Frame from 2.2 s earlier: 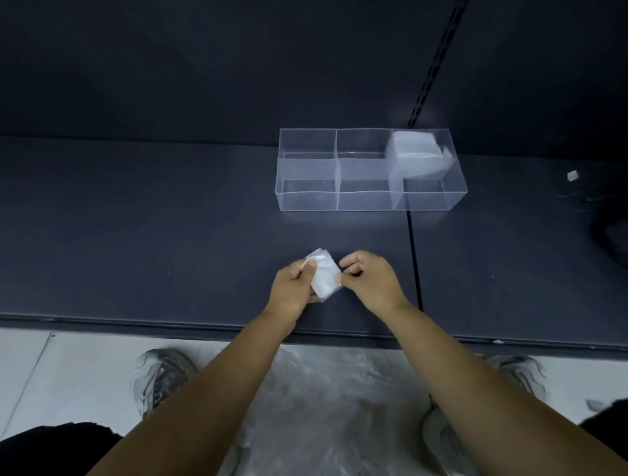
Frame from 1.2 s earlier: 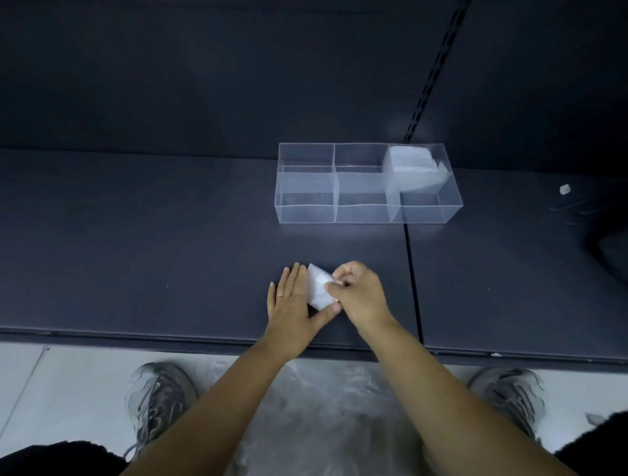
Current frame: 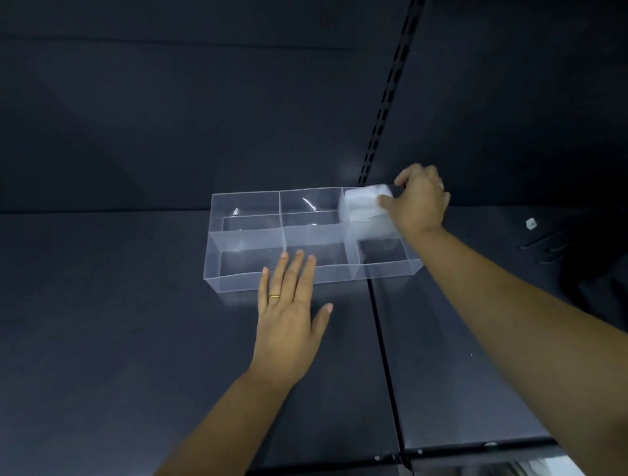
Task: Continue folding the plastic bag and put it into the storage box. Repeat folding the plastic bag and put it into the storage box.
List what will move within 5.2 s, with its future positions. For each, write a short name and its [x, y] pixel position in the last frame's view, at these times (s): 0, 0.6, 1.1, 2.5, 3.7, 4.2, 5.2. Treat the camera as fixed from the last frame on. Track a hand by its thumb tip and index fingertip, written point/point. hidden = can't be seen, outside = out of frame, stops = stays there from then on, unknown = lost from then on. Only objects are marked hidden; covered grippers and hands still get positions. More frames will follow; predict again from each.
translucent plastic bag: hidden hidden hidden hidden outside outside [253, 379]
left hand: [327, 299]/[310, 254] [324, 332]/[304, 287] [254, 410]/[232, 367] [226, 474]/[213, 418] [193, 473]/[227, 467] unknown
right hand: [381, 194]/[397, 183] [339, 224]/[352, 221] [318, 343]/[323, 323] outside [493, 384]/[490, 372] [428, 468]/[333, 423] [344, 358]/[339, 273]

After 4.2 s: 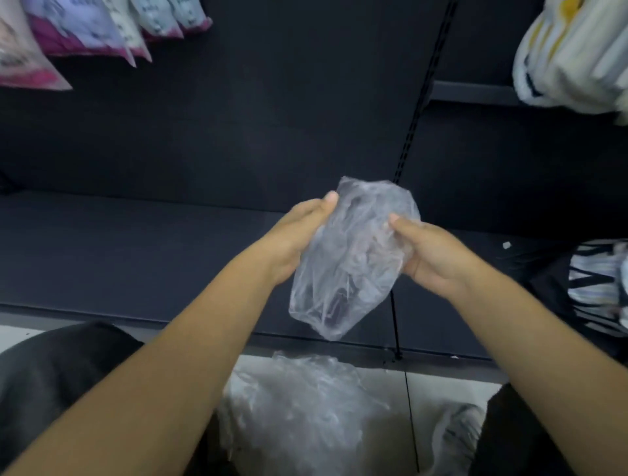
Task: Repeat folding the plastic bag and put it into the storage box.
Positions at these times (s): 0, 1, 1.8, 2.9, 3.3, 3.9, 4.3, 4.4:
translucent plastic bag: [351, 255] [336, 244] [349, 306] [321, 301] [317, 306] [318, 290] [321, 290] [328, 298]
left hand: [342, 196]/[341, 210] [317, 221]/[322, 225] [343, 262]/[329, 236] [286, 256]/[286, 263] [270, 276]/[273, 291] [272, 291]/[275, 299] [277, 294]/[271, 311] [276, 300]/[269, 314]
right hand: [387, 216]/[368, 219] [370, 241]/[371, 216] [366, 248]/[365, 255] [397, 270]/[399, 269] [353, 309]/[348, 315] [394, 296]/[377, 312] [410, 317]/[405, 309] [423, 318]/[417, 315]

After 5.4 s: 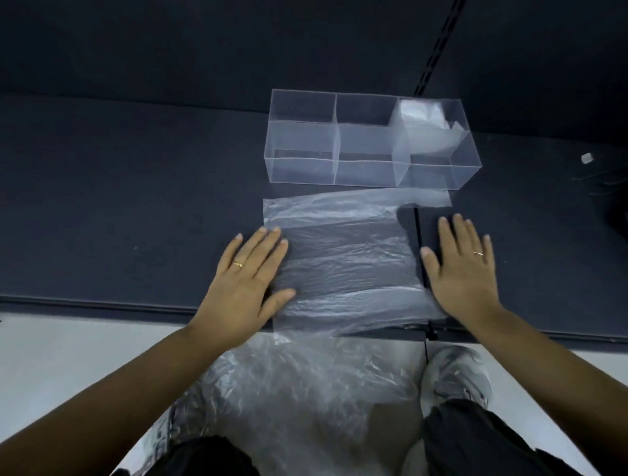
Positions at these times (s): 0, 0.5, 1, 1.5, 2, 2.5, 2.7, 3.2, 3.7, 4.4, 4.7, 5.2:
translucent plastic bag: [345, 263] [339, 257] [322, 253] [325, 243] [331, 240] [327, 246] [326, 247] [330, 250] [322, 246] [330, 245] [331, 245] [337, 245]
left hand: [294, 285]/[283, 243] [292, 316]/[295, 317] [238, 228]/[240, 236] [262, 227]/[267, 210] [286, 262]/[274, 214] [303, 271]/[279, 212] [331, 301]/[325, 241] [307, 284]/[318, 265] [233, 238]/[244, 248] [328, 301]/[311, 256] [328, 303]/[312, 258] [320, 301]/[309, 256]
right hand: [431, 244]/[448, 220] [355, 323]/[352, 305] [438, 250]/[441, 265] [425, 220]/[432, 229] [277, 244]/[290, 209] [380, 251]/[389, 220] [372, 281]/[375, 277] [351, 303]/[347, 242] [366, 236]/[365, 250] [383, 226]/[379, 200] [336, 265]/[339, 224] [414, 234]/[421, 240]

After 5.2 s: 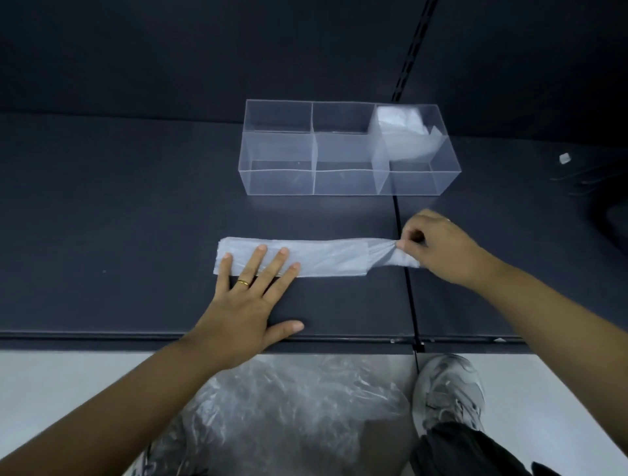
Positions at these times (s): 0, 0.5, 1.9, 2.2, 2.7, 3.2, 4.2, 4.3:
translucent plastic bag: [319, 257] [316, 267] [315, 281] [326, 275] [323, 288] [332, 295] [317, 262] [320, 259]
left hand: [302, 318]/[291, 270] [393, 318]/[398, 277] [389, 369]/[373, 299] [331, 270]/[352, 269] [313, 250]/[326, 250] [319, 251]/[315, 222] [307, 242]/[317, 244] [301, 240]/[308, 242]
right hand: [398, 243]/[405, 249] [387, 292]/[369, 287] [402, 344]/[382, 331] [370, 271]/[354, 229] [351, 314]/[356, 308] [359, 325]/[368, 318] [334, 308]/[324, 274] [339, 308]/[330, 277]

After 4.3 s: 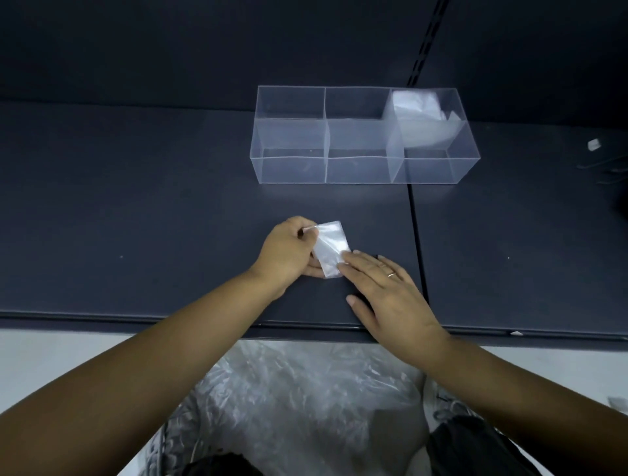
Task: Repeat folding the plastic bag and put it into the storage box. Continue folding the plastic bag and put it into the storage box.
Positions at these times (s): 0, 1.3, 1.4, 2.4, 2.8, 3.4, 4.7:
translucent plastic bag: [331, 248] [339, 180] [352, 122] [364, 125] stops
translucent plastic bag: hidden hidden hidden hidden [322, 387] [363, 333] [362, 282]
left hand: [313, 228]/[319, 231] [314, 171]/[315, 148] [305, 154]/[311, 138] [312, 285]/[300, 250] [312, 303]/[299, 259] [349, 336]/[352, 275] [350, 334]/[347, 264]
right hand: [350, 297]/[341, 266] [345, 168]/[352, 169] [363, 112]/[372, 117] [351, 229]/[355, 226] [375, 399]/[368, 366] [384, 257]/[382, 299] [366, 334]/[376, 267]

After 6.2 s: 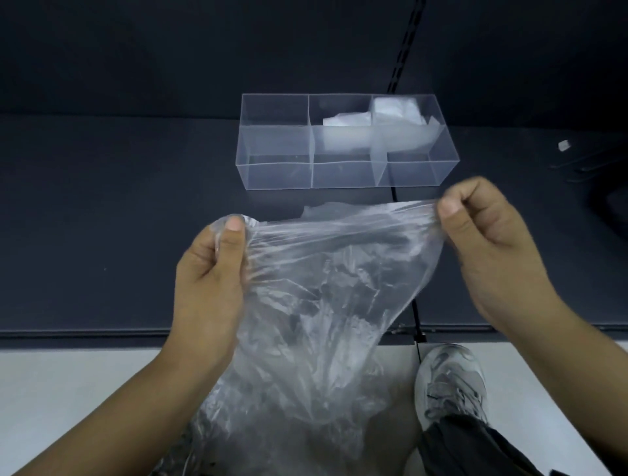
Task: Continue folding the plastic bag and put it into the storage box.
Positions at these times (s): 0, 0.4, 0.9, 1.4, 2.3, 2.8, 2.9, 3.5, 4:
translucent plastic bag: [329, 290] [335, 325] [285, 288] [286, 283] [294, 273] [294, 274] [297, 272] [306, 283] [305, 288]
left hand: [235, 217]/[243, 254] [358, 222]/[351, 227] [232, 222]/[238, 235] [219, 217]/[222, 236] [234, 335]/[236, 320] [200, 327]/[196, 317] [209, 335]/[205, 323] [273, 329]/[272, 291] [254, 385]/[269, 332]
right hand: [434, 199]/[437, 216] [357, 183]/[359, 204] [382, 298]/[370, 262] [425, 221]/[427, 242] [360, 345]/[355, 341] [426, 307]/[441, 323] [430, 288]/[441, 307] [320, 300]/[310, 266] [342, 354]/[338, 317]

